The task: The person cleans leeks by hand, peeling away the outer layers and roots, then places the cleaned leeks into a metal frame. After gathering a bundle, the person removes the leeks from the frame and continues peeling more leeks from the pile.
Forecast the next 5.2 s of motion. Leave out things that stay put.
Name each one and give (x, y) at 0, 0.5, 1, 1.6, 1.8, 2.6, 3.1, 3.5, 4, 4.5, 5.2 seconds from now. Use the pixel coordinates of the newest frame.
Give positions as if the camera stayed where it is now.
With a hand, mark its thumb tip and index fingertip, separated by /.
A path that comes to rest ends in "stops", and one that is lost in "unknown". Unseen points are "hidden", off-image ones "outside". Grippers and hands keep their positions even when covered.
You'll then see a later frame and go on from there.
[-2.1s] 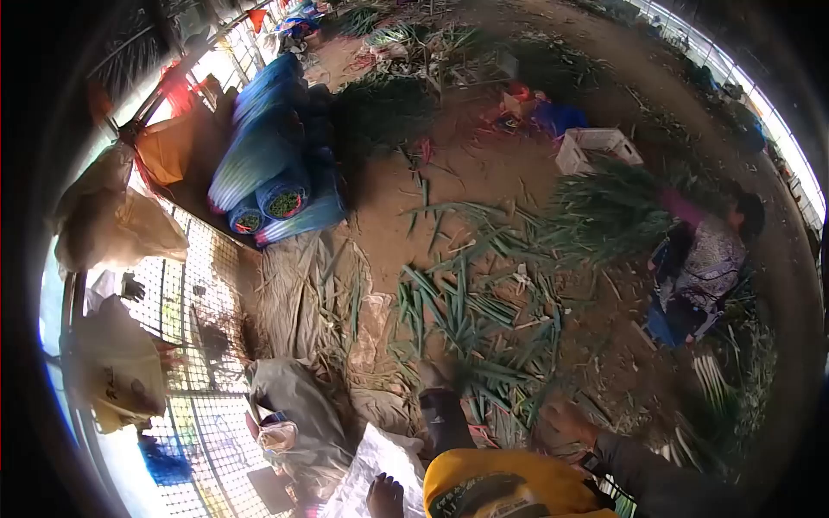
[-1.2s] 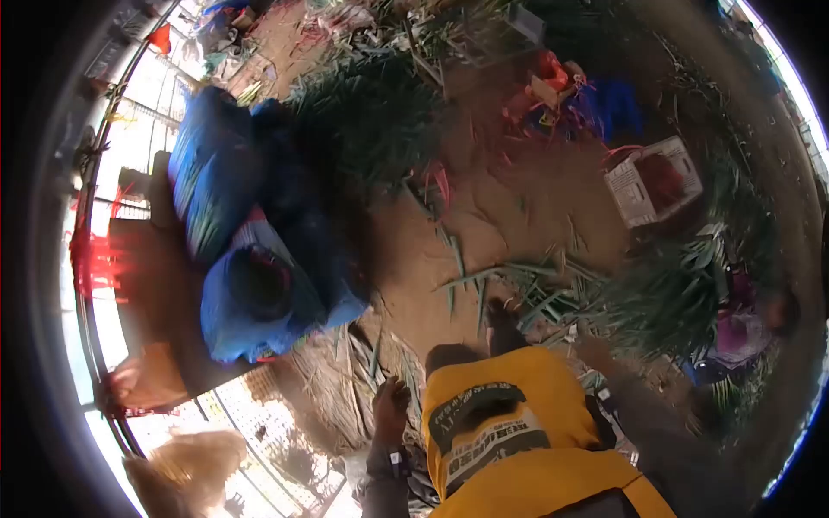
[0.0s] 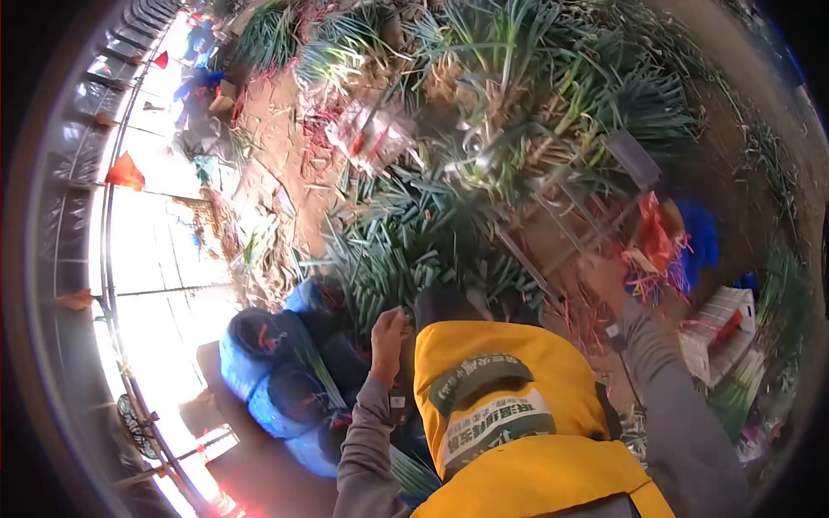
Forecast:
bunch of loose leek leaves: (482, 171) (482, 171) (482, 171) (482, 171) (482, 171) (475, 165) (469, 160) (439, 171) (442, 175) (450, 169) (449, 176)
left hand: (400, 314)/(404, 312) (370, 148)/(373, 156) (434, 97)/(434, 96) (450, 139)/(449, 137) (461, 140)/(456, 139) (465, 133)/(467, 138) (463, 139)/(463, 140) (449, 156)/(448, 160) stops
right hand: (583, 265)/(583, 264) (528, 164)/(521, 169) (523, 119)/(530, 121) (519, 124)/(531, 132) (506, 126)/(524, 133) (495, 134)/(507, 141) (471, 139)/(485, 133) (455, 157)/(457, 157) (509, 158)/(518, 152) (490, 154)/(494, 158) (518, 131)/(519, 138)

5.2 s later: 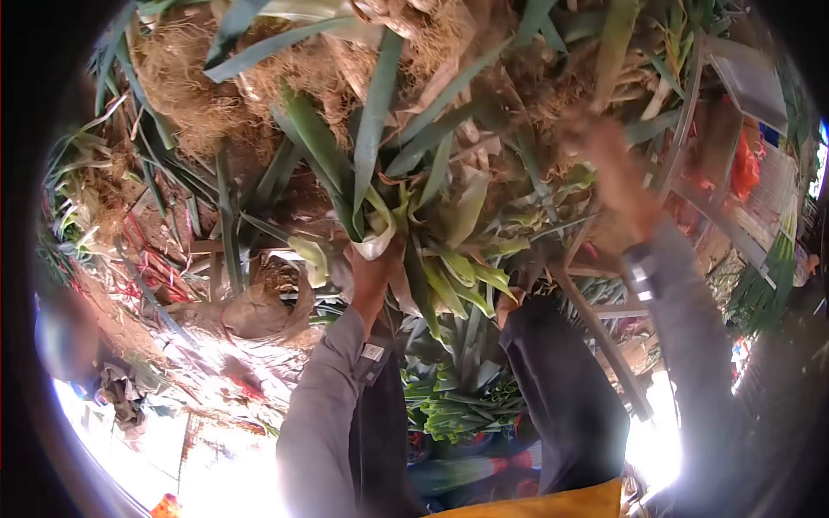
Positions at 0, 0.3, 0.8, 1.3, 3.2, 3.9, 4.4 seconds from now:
bunch of loose leek leaves: (402, 233) (405, 228) (438, 237) (463, 358) hidden hidden hidden
left hand: (395, 239)/(378, 226) (402, 243)/(395, 229) (446, 252)/(442, 242) (474, 370)/(471, 352) unknown
right hand: (577, 106)/(562, 106) (491, 181)/(508, 156) (472, 224)/(485, 211) (485, 346)/(504, 319) unknown

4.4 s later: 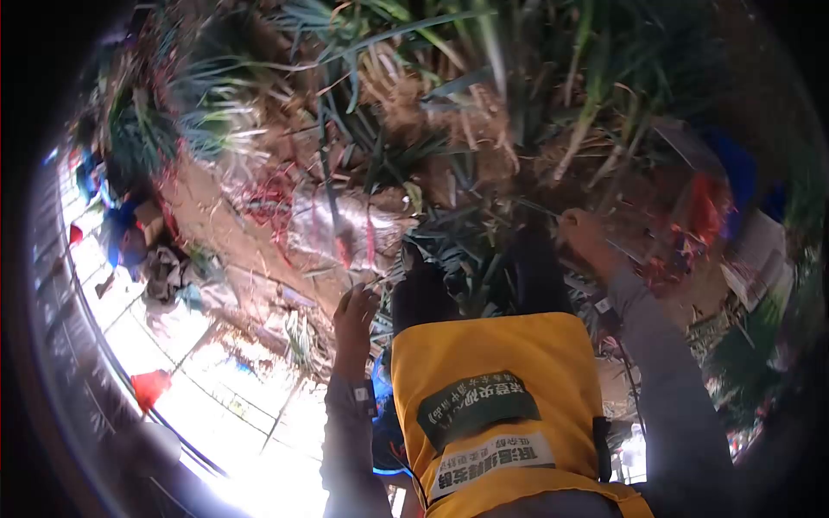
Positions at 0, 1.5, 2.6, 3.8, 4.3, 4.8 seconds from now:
white sack cushion with red straps: (343, 229) (437, 245) (431, 244) hidden hidden hidden
long knife with orange handle: (332, 201) (426, 186) (565, 171) hidden hidden hidden
metal frame: (648, 220) (648, 220) (648, 220) (648, 220) (628, 227) (622, 223)
left hand: (355, 293)/(362, 286) (410, 266)/(412, 257) (467, 310)/(464, 315) (520, 107)/(525, 110) (578, 104)/(577, 101) (642, 137)/(641, 111)
right hand: (557, 216)/(562, 217) (452, 251)/(458, 246) (544, 263)/(553, 259) (574, 254)/(563, 252) (617, 239)/(608, 234) (606, 244)/(600, 240)

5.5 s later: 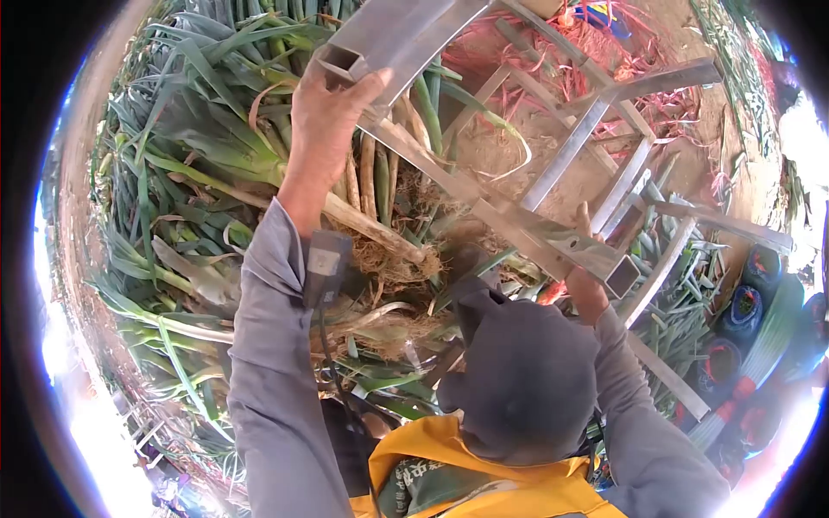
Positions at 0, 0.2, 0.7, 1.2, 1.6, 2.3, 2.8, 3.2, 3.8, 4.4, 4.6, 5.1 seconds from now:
metal frame: (551, 168) (560, 171) (564, 147) (548, 137) stops
leek with white stalk: (162, 321) (162, 321) (162, 321) (162, 321) (162, 321) (166, 326) (177, 399) (143, 402) hidden (763, 282) (602, 220) (505, 210)
left hand: (388, 75)/(364, 48) (421, 91)/(401, 63) (412, 44)/(391, 19) (311, 358)/(315, 339) (263, 513)/(259, 479) (167, 414)/(169, 406) (147, 427)/(148, 416) (135, 479)/(130, 467) (132, 448)/(123, 409) (177, 435)/(174, 412) (182, 444)/(180, 418) (150, 432)/(149, 418)
right hand: (574, 226)/(568, 222) (570, 251)/(567, 229) (550, 241)/(557, 225) (517, 293)/(514, 279) (638, 482)/(664, 492) (221, 351)/(230, 335) (274, 437)/(241, 430) (326, 444)/(298, 418) unknown

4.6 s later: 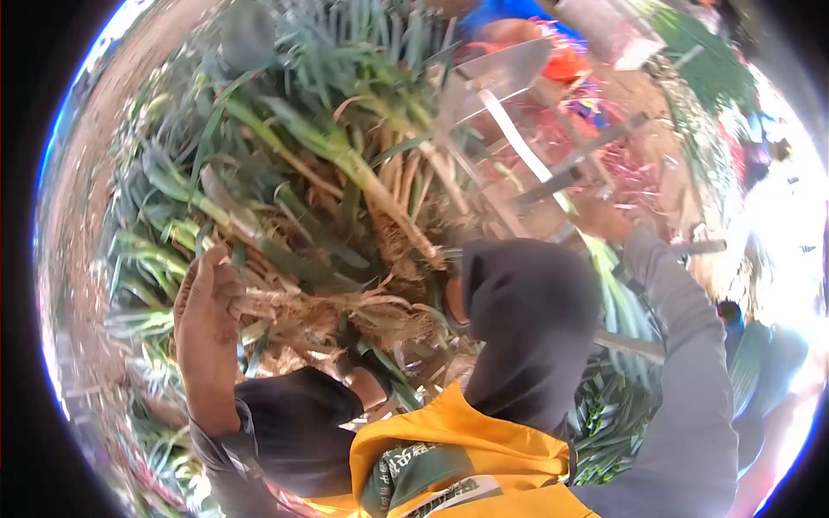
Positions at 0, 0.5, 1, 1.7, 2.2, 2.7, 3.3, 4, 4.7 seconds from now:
leek with white stalk: (570, 207) (507, 200) stops
leek with brownish outer skin: (214, 210) (214, 210) (191, 228) (184, 283) (189, 279) (160, 283) (204, 261) (158, 275) (170, 264)
left hand: (207, 266)/(221, 247) (139, 283)/(146, 272) (135, 284)/(139, 277) (157, 251)/(173, 244) (117, 261)/(134, 226) (87, 285)/(96, 246) (140, 251)/(143, 225) (105, 272)/(107, 265) (134, 254)/(125, 259)
right hand: (571, 222)/(576, 213) (578, 157)/(577, 149) (234, 253)/(242, 241) (278, 342)/(276, 318) (161, 292)/(160, 264) (371, 347)/(367, 335) (154, 281)/(155, 246) (313, 316)/(315, 300) (203, 295)/(205, 289)

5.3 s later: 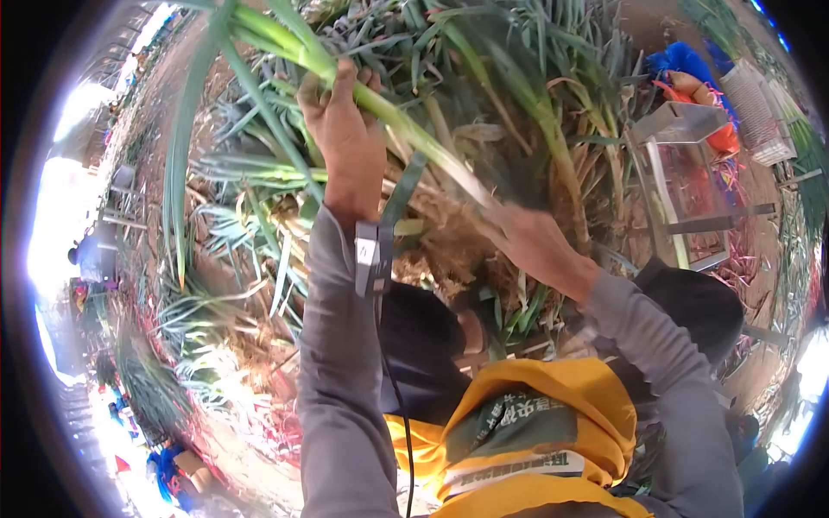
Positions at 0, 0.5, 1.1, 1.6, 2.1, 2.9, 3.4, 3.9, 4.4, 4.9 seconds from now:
leek with brownish outer skin: (386, 113) (393, 111) (399, 118) (409, 130) (375, 131) (374, 134) (366, 133) (406, 116) (386, 115) (414, 100)
left hand: (348, 66)/(323, 68) (355, 67)/(336, 69) (331, 59)/(350, 41) (326, 55)/(355, 34) (286, 60)/(316, 27) (307, 65)/(312, 63) (295, 73)/(303, 73) (332, 57)/(349, 42) (335, 62)/(335, 58) (382, 71)/(377, 58)
right hand: (492, 240)/(492, 224) (444, 150)/(449, 143) (437, 157)/(441, 140) (447, 141)/(453, 150) (546, 281)/(541, 273) (469, 242)/(474, 237) (513, 230)/(512, 210) (450, 141)/(441, 137) (456, 165)/(458, 138) (441, 126)/(437, 114)

